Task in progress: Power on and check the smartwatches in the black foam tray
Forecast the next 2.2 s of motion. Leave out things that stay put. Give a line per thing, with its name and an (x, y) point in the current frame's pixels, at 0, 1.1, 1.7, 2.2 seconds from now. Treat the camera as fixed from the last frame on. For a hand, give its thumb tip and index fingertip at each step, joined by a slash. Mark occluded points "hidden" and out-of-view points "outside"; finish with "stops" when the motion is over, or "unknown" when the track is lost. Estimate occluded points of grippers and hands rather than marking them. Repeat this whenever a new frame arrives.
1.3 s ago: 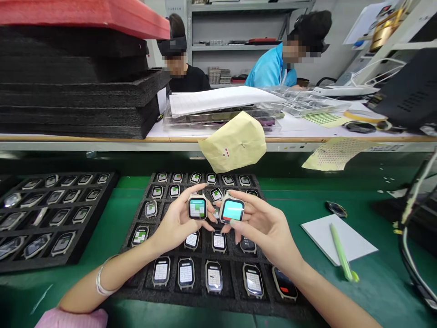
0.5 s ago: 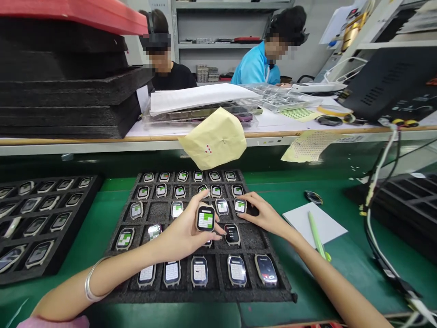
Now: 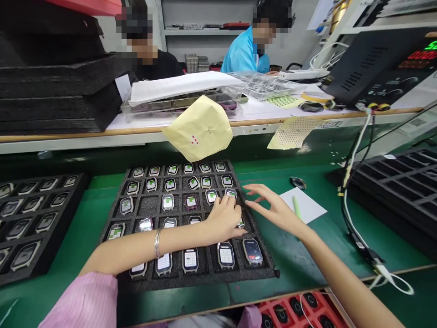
silver smartwatch: (239, 221) (227, 220) hidden hidden
silver smartwatch: hidden (179, 195) (167, 189) (164, 188)
silver smartwatch: hidden (207, 192) (198, 186) (199, 186)
left hand: (246, 232)/(238, 213) (187, 210)/(187, 188) (174, 202)/(179, 178) (170, 193)/(177, 176)
right hand: (248, 200)/(241, 189) (206, 209)/(202, 177) (187, 182)/(189, 173) (193, 183)/(192, 169)

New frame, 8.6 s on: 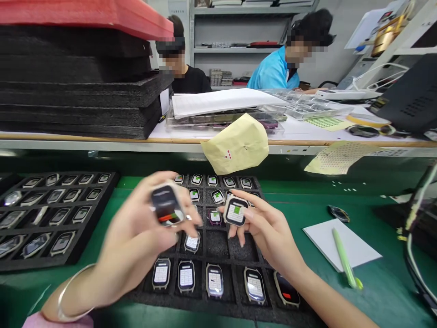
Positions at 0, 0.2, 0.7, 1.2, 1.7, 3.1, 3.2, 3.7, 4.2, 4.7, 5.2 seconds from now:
silver smartwatch: (167, 206) (197, 214) (196, 213) (194, 211) (196, 214) (220, 242) (218, 243) (215, 219) stops
silver smartwatch: (236, 210) (239, 208) (240, 208) (236, 212) (238, 217) (245, 248) (245, 248) (245, 248) (245, 248) hidden hidden
purple smartwatch: (170, 235) (170, 235) (170, 235) (170, 235) (170, 235) (170, 235) (170, 235) (176, 224) (175, 223) (189, 203) (187, 199)
silver smartwatch: (193, 241) (193, 241) (193, 241) (193, 241) (193, 241) (193, 241) (193, 241) (193, 241) (194, 221) (207, 197) (218, 197)
left hand: (194, 222)/(191, 182) (213, 221)/(211, 195) (206, 214)/(211, 193) (208, 221)/(208, 189) (208, 218)/(209, 191) (223, 256)/(226, 231) (222, 258)/(226, 232) (172, 227)/(176, 221) (174, 225)/(178, 216) (197, 218)/(199, 195) (197, 215)/(193, 189)
right hand: (242, 206)/(231, 190) (243, 204)/(235, 187) (244, 203)/(236, 187) (239, 215)/(232, 189) (239, 210)/(231, 198) (250, 261)/(239, 233) (242, 283)/(230, 254) (231, 271)/(226, 273) (196, 226)/(197, 214) (208, 206)/(208, 183) (216, 207)/(214, 184)

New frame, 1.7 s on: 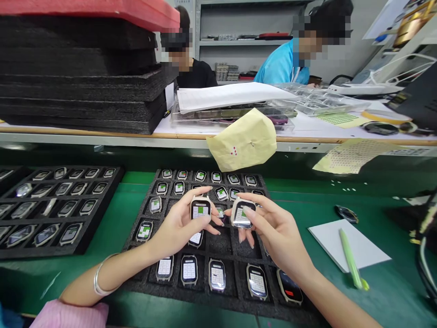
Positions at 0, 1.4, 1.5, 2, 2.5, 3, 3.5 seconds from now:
silver smartwatch: (201, 210) (223, 239) (221, 240) (219, 216) stops
silver smartwatch: (243, 214) (249, 245) (249, 245) (249, 245) (249, 245) hidden hidden
purple smartwatch: hidden (172, 229) (172, 229) (179, 219) (179, 218) (198, 200) (193, 196)
silver smartwatch: (196, 238) (196, 238) (196, 238) (196, 238) (196, 218) (210, 193) (222, 193)
left hand: (212, 215)/(214, 188) (226, 252)/(229, 228) (225, 255)/(229, 229) (176, 223)/(180, 216) (178, 220)/(181, 212) (202, 215)/(203, 191) (201, 212)/(198, 185)
right hand: (245, 208)/(237, 195) (254, 259)/(243, 231) (244, 279)/(233, 251) (234, 267)/(229, 269) (200, 222)/(201, 211) (212, 203)/(212, 179) (221, 204)/(219, 181)

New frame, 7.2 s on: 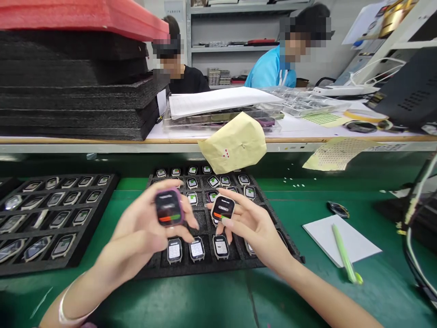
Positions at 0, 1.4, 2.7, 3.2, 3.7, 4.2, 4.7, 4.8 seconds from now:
purple smartwatch: (169, 207) (193, 220) (190, 221) (175, 219) (172, 223) stops
silver smartwatch: (223, 209) (227, 212) (227, 211) (193, 217) stops
purple smartwatch: hidden (138, 252) (138, 252) (133, 258) (128, 264) (122, 260) (100, 248) (100, 250)
silver smartwatch: (146, 224) (146, 224) (146, 224) (146, 224) (146, 224) (144, 222) (163, 207) (178, 206)
left hand: (182, 236)/(187, 189) (206, 234)/(202, 197) (206, 232)/(200, 196) (182, 225)/(180, 209) (140, 252)/(150, 244) (134, 257)/(142, 245) (140, 249)/(143, 220) (148, 246)/(148, 212)
right hand: (222, 216)/(218, 189) (225, 221)/(222, 192) (224, 227)/(222, 188) (195, 224)/(188, 207) (172, 217)/(167, 209) (147, 229)/(148, 221) (164, 214)/(160, 201) (185, 216)/(179, 194)

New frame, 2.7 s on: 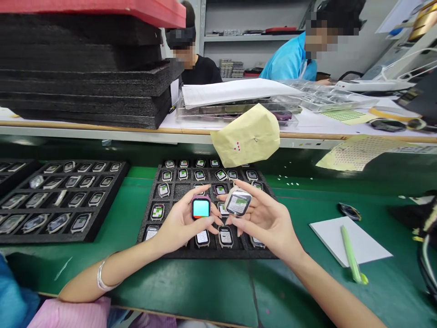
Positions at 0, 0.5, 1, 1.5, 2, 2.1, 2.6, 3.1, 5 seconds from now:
purple smartwatch: (201, 209) (184, 207) (180, 211) stops
silver smartwatch: (238, 202) (200, 208) stops
purple smartwatch: (151, 233) (147, 238) (143, 242) (136, 239) (125, 221) (128, 220) (172, 206) (168, 215) hidden
silver smartwatch: (158, 211) (158, 211) (158, 211) (154, 208) (175, 193) (191, 193) (213, 200) (214, 207) hidden
left hand: (216, 219)/(211, 186) (190, 214)/(189, 199) (151, 235)/(160, 228) (145, 238)/(152, 229) (153, 229)/(156, 204) (162, 227)/(162, 197) (184, 219)/(182, 191) (183, 207)/(184, 205) unknown
right hand: (234, 216)/(235, 179) (202, 214)/(197, 197) (181, 206)/(176, 197) (157, 215)/(157, 207) (176, 200)/(171, 188) (197, 203)/(191, 183) (215, 198)/(211, 185) (219, 199)/(213, 192) unknown

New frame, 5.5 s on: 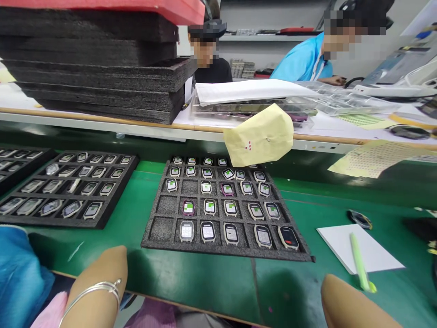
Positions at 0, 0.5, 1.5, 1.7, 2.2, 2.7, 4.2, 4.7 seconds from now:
purple smartwatch: hidden hidden (193, 220) (193, 219) (192, 221) (188, 217) (163, 229) (160, 228)
silver smartwatch: hidden (231, 208) (228, 214) (228, 214) (229, 219) (224, 219) (176, 202) (166, 204)

